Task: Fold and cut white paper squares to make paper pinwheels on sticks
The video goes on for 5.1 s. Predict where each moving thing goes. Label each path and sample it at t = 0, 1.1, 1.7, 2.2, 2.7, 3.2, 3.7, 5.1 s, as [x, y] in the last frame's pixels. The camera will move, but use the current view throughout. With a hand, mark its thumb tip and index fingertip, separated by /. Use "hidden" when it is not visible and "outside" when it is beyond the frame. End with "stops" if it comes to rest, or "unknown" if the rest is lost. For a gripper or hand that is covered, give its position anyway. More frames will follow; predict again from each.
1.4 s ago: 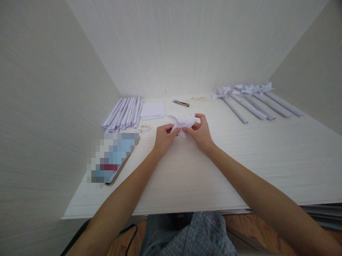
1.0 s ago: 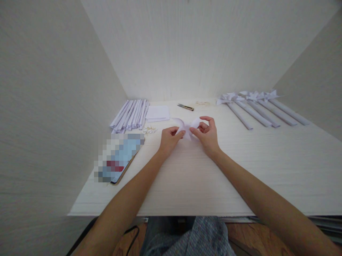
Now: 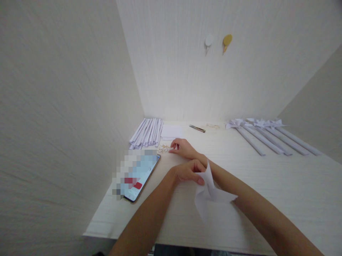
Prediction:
white folded paper pinwheel head: [209, 191] [204, 169] [192, 144] [197, 147] [199, 147] stops
small wooden toothpick: hidden [176, 141] [216, 141] [218, 145] [210, 148] [203, 151] [203, 151] hidden
left hand: [205, 185]/[206, 185] [203, 166]/[203, 165] [192, 145]/[191, 147] [196, 149]/[195, 152] [197, 149]/[196, 151] [200, 151]/[199, 154] stops
right hand: [169, 152]/[172, 150] [176, 139]/[175, 139] [217, 141]/[214, 143] [220, 145]/[218, 148] [213, 150]/[212, 154] [206, 152]/[205, 156] stops

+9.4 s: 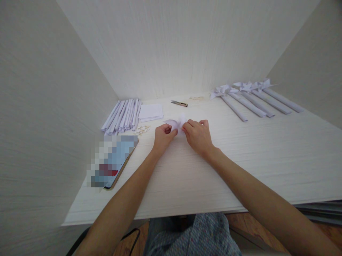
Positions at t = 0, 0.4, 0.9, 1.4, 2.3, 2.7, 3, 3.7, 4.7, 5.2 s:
right hand: [183, 127]/[183, 130] [182, 127]/[183, 131] [182, 128]/[182, 132] [181, 128]/[182, 131] [181, 128]/[178, 133] [182, 128]/[176, 128] [180, 128]/[180, 131] [181, 126]/[182, 130] stops

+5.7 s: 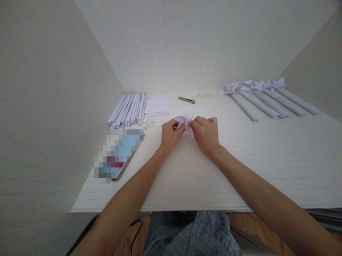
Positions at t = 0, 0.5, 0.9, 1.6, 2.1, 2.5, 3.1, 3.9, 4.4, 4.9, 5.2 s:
right hand: [190, 124]/[189, 127] [189, 124]/[189, 128] [191, 125]/[187, 129] [189, 124]/[185, 127] [189, 124]/[187, 128] [188, 124]/[188, 129] [187, 124]/[188, 130] [188, 126]/[182, 131] [187, 124]/[187, 128] stops

